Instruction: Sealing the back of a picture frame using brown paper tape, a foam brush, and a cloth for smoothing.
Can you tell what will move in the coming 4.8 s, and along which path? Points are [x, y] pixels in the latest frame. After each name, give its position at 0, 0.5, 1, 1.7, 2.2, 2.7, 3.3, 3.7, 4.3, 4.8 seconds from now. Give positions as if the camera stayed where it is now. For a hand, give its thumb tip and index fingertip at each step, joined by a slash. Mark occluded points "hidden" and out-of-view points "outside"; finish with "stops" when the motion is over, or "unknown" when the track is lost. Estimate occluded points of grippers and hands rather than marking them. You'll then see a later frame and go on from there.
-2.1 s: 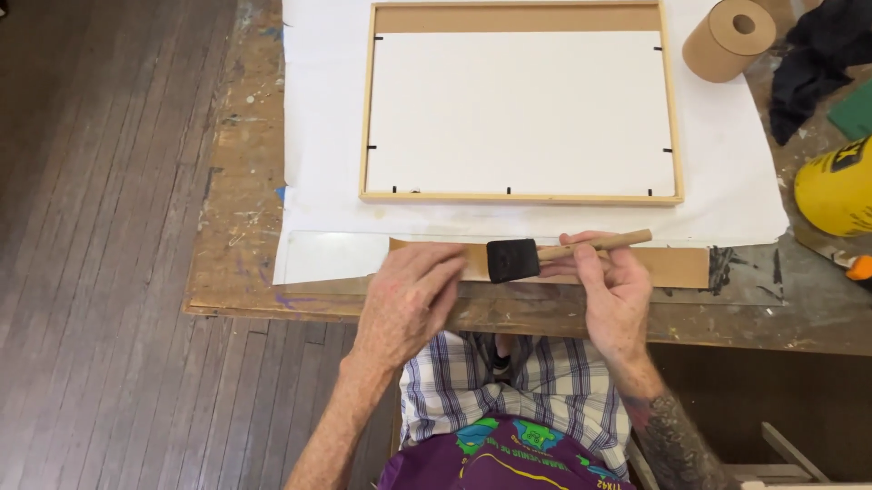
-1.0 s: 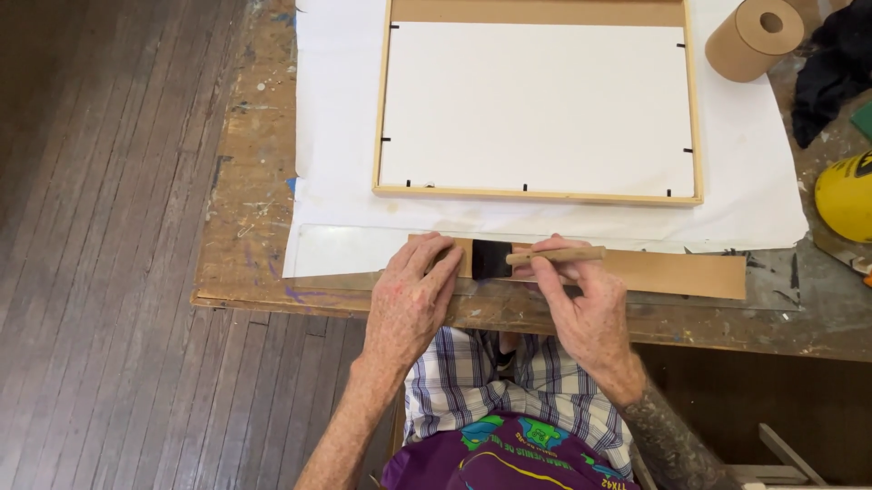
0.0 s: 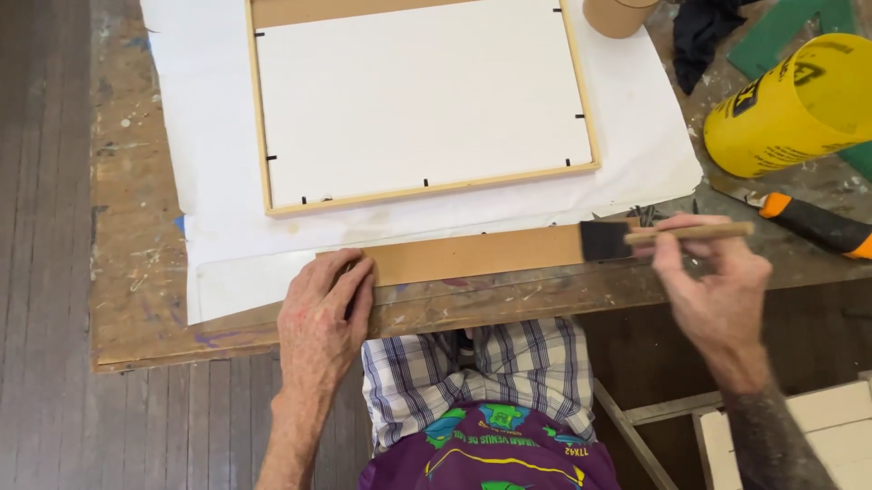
black foam brush with wooden handle: [654, 237] [582, 238] [529, 249] [805, 229] [471, 220] [343, 265] [342, 215] [315, 257] [375, 255] [507, 156]
strip of brown paper tape: [480, 255] [484, 253] [482, 254] [485, 258] [480, 259] [460, 272] [464, 257] [460, 263] [461, 257] [474, 253]
left hand: [370, 275]/[369, 260] [368, 275]/[364, 262] [366, 277]/[365, 262] [381, 276]/[375, 260] [571, 321]/[516, 273] [550, 312]/[491, 278] [545, 311]/[486, 269] [545, 313]/[488, 267] [542, 309]/[491, 264] [529, 313]/[494, 269]
right hand: [662, 237]/[662, 224] [581, 236]/[575, 231] [523, 257]/[520, 254] [809, 215]/[808, 208] [468, 248]/[459, 218] [335, 278]/[348, 255] [333, 249]/[328, 234] [309, 276]/[312, 252] [372, 272]/[374, 254] [509, 155]/[501, 139]

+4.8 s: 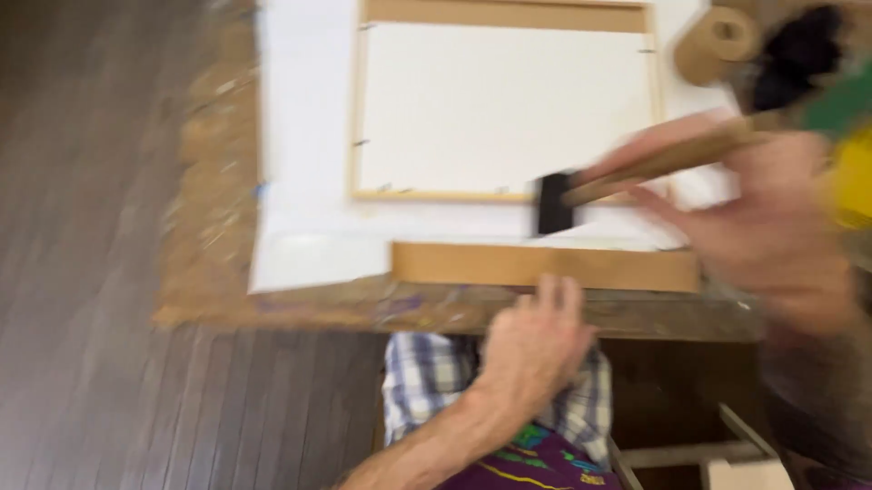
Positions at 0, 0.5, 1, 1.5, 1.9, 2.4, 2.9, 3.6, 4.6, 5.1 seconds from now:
black foam brush with wooden handle: [629, 177] outside outside stops
strip of brown paper tape: [545, 267] [550, 270] [567, 267] [559, 266] [544, 257] [530, 269] [543, 197] [516, 185] stops
left hand: [593, 333]/[565, 285] [578, 301]/[568, 277] [593, 288]/[577, 264] [579, 285]/[559, 261] [524, 291]/[474, 226] [348, 259]/[390, 231] [373, 206]/[367, 156] [372, 185]/[365, 137] [378, 184]/[376, 142] [379, 183]/[378, 144]
right hand: [637, 176]/[633, 160] outside [745, 292]/[786, 244] [682, 294]/[700, 269] [690, 269]/[700, 268] [684, 255]/[688, 250] [690, 193]/[691, 194] [657, 185]/[657, 187] [655, 184]/[657, 192] [653, 192]/[655, 189]

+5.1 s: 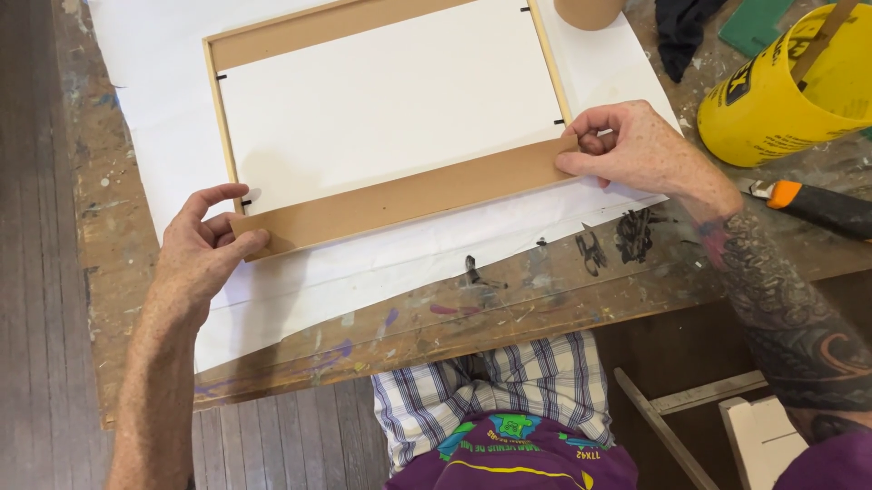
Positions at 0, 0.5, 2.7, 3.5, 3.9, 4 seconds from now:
strip of brown paper tape: [407, 196] [408, 197] [437, 190] [416, 190] stops
right hand: [559, 162]/[562, 157] [563, 169]/[564, 151] [614, 160]/[632, 128] [577, 170]/[606, 146] stops

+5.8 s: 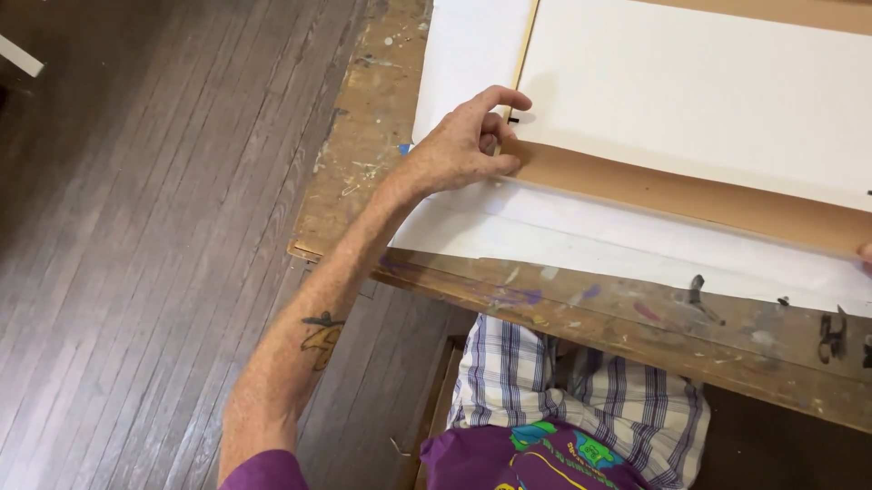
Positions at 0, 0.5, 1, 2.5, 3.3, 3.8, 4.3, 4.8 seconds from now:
strip of brown paper tape: [688, 199] [678, 191] [679, 180] [669, 189] [663, 190] [680, 192] [687, 187] [680, 184]
left hand: [510, 165]/[529, 113] [511, 160]/[527, 107] [553, 201]/[579, 172] [512, 346]/[525, 331] [496, 177]/[484, 165] [506, 176]/[492, 174] [505, 174]/[491, 174] [494, 174]/[492, 174]

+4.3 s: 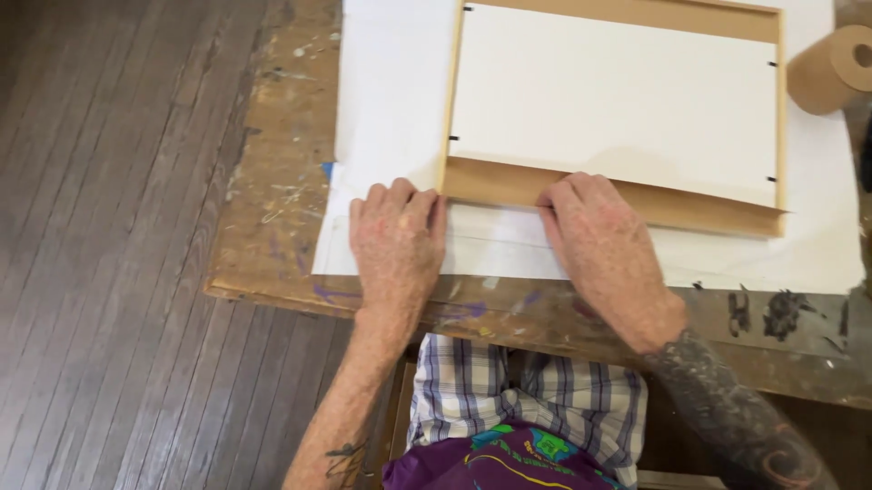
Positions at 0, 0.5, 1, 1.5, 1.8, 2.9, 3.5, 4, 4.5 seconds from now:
left hand: [445, 199]/[431, 200] [434, 200]/[432, 201] [438, 205]/[456, 198] [439, 202]/[462, 191] [462, 198]/[462, 197] [449, 195]/[442, 184] [441, 199]/[439, 187] [442, 202]/[441, 199] [449, 198]/[436, 200]
right hand: [542, 215]/[544, 204] [473, 205]/[472, 200] [570, 217]/[563, 212] [726, 244]/[725, 226] [756, 246]/[764, 235] [474, 208]/[469, 190] [478, 202]/[471, 188] [681, 240]/[682, 232] [732, 249]/[742, 238]

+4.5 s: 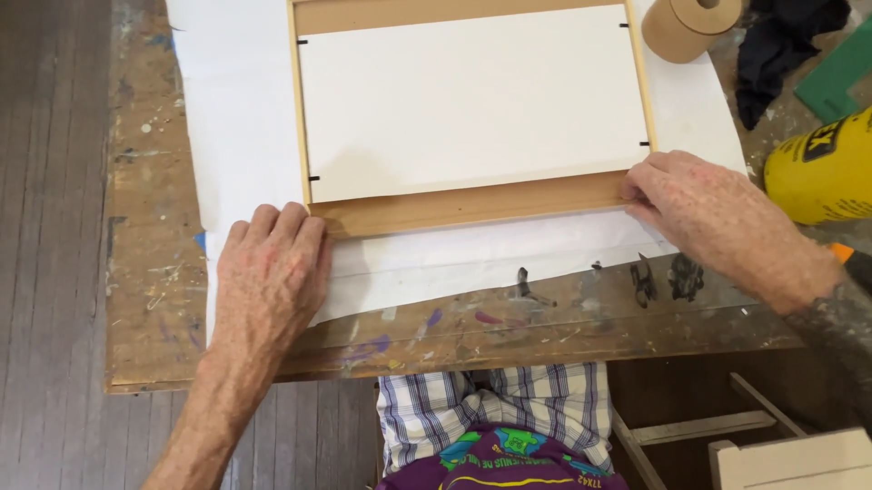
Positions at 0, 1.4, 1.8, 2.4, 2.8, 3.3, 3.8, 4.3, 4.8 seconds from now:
black cloth: [779, 48] [778, 7] [719, 62] [492, 151] [369, 185] [350, 184] [356, 180] [345, 187] [433, 157]
left hand: [324, 236]/[312, 241] [384, 289]/[371, 257] [411, 287]/[392, 252] [422, 283]/[374, 239] [414, 276]/[357, 241] [427, 280]/[358, 236] [434, 286]/[359, 237] [437, 282]/[363, 244] [439, 292]/[377, 242]
right hand: [621, 217]/[631, 203] outside [717, 55]/[689, 57] [489, 214]/[457, 201] [347, 220]/[312, 223] [317, 226]/[296, 229] [318, 221]/[301, 218] [299, 237]/[293, 230] [426, 219]/[410, 225]

